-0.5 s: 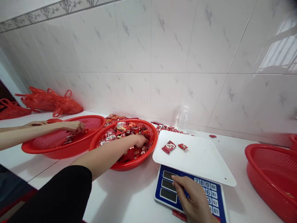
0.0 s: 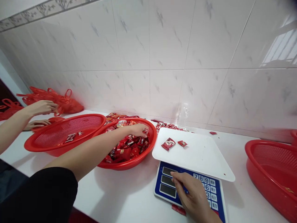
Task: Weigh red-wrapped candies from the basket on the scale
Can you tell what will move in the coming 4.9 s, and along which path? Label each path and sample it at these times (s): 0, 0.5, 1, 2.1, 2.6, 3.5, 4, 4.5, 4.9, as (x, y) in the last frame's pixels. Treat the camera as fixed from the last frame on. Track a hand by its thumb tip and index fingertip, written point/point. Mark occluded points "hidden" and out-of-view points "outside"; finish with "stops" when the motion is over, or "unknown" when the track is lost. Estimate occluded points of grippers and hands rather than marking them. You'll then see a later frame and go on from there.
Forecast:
pink candy packet: hidden (140, 122) (144, 118) (181, 147) stops
long orange-red candy: hidden hidden hidden hidden hidden hidden hidden (159, 133) (166, 147)
left hand: (146, 138)/(146, 136) (146, 128)/(143, 128) (150, 123)/(149, 124) (169, 129)/(170, 123) (147, 148)/(149, 137) unknown

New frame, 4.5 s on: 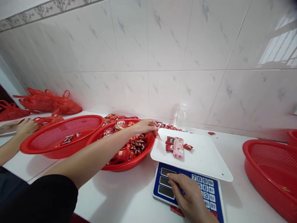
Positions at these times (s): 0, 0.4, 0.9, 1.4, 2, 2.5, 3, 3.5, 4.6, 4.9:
long orange-red candy: (157, 134) (163, 146) stops
dark red candy packet: hidden hidden hidden hidden (175, 147) (187, 150) (184, 151) (181, 152) stops
left hand: (157, 129)/(157, 127) (144, 142)/(145, 134) (145, 143)/(147, 141) (144, 129)/(145, 130) (168, 138)/(173, 133) (188, 146)/(184, 135) (195, 156)/(192, 140) (187, 146)/(183, 133) (155, 167)/(157, 164) (156, 174)/(160, 168)
right hand: (173, 183)/(167, 177) (173, 183)/(166, 177) (173, 182)/(167, 177) (173, 183)/(167, 177) (173, 182)/(167, 177) (173, 183)/(166, 178) (171, 184)/(165, 181) (167, 188)/(159, 186) (167, 183)/(161, 178) (167, 152)/(165, 145)

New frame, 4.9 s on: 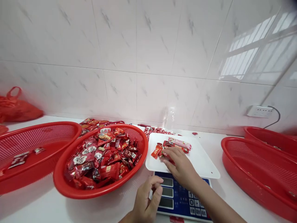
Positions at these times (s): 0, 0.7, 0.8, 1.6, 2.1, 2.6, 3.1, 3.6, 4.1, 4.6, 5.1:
long orange-red candy: (157, 151) (157, 151) (157, 151) (157, 151) (157, 151) (157, 151) (157, 151) (157, 151) (157, 151) (163, 151) (169, 151)
dark red candy packet: (176, 158) (176, 158) (176, 158) (183, 161) (179, 161) (182, 162) stops
left hand: (158, 189)/(161, 181) (159, 183)/(162, 180) (159, 182)/(162, 181) (160, 185)/(164, 183) (164, 187)/(168, 186) (164, 187)/(168, 186) (165, 187)/(169, 191) (162, 188)/(167, 188) (171, 168)/(171, 160) (186, 156)/(174, 140) (179, 156)/(175, 147)
right hand: (166, 161)/(162, 153) (170, 161)/(166, 151) (177, 149)/(174, 142) (186, 166)/(182, 153) (187, 163)/(181, 163) (188, 153)/(183, 150) (193, 152)/(190, 150) (173, 201)/(166, 197) unknown

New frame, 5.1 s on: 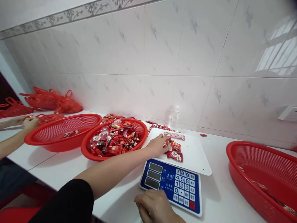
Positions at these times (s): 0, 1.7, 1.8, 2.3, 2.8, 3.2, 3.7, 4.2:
pink candy packet: (175, 135) (175, 135) (175, 135) (175, 135) (175, 132) (185, 145) (186, 149) (188, 147)
left hand: (170, 148)/(169, 140) (96, 118)/(94, 117) (111, 114)/(110, 111) (171, 141)/(176, 132) (169, 138)/(171, 132) (187, 150)/(183, 143) (190, 159)/(186, 144) (188, 156)/(182, 147)
right hand: (142, 204)/(135, 204) (143, 195)/(139, 198) (142, 195)/(140, 200) (144, 197)/(139, 196) (144, 199)/(138, 196) stops

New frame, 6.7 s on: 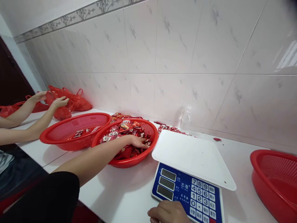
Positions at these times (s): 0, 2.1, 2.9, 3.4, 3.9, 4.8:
square red candy packet: hidden hidden hidden hidden (148, 139) (165, 125)
left hand: (148, 148)/(147, 141) (150, 146)/(151, 138) (146, 142)/(146, 138) (147, 149)/(149, 140) (146, 148)/(147, 143) (164, 134)/(164, 129)
right hand: (152, 218)/(150, 217) (160, 212)/(158, 193) (159, 208)/(156, 192) (160, 207)/(155, 190) (160, 208)/(154, 193) (159, 209)/(152, 200)

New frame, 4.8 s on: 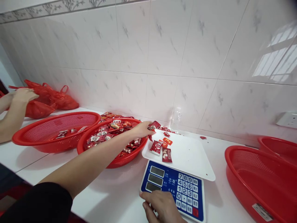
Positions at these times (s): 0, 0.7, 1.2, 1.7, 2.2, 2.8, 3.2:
dark red candy packet: (167, 155) (167, 155) (165, 156) (163, 157) stops
small orange candy: (168, 141) hidden hidden (169, 150) (172, 147) stops
square red candy packet: (155, 125) (178, 150) stops
left hand: (154, 133)/(154, 129) (179, 144)/(173, 136) (183, 162)/(183, 151) (176, 159)/(175, 145) (177, 152)/(177, 147) (154, 163)/(156, 162) (150, 162)/(150, 164)
right hand: (146, 205)/(140, 198) (146, 205)/(140, 200) (145, 207)/(138, 203) (145, 209)/(137, 203) (145, 207)/(138, 203) (144, 206)/(138, 204) (154, 189)/(148, 185)

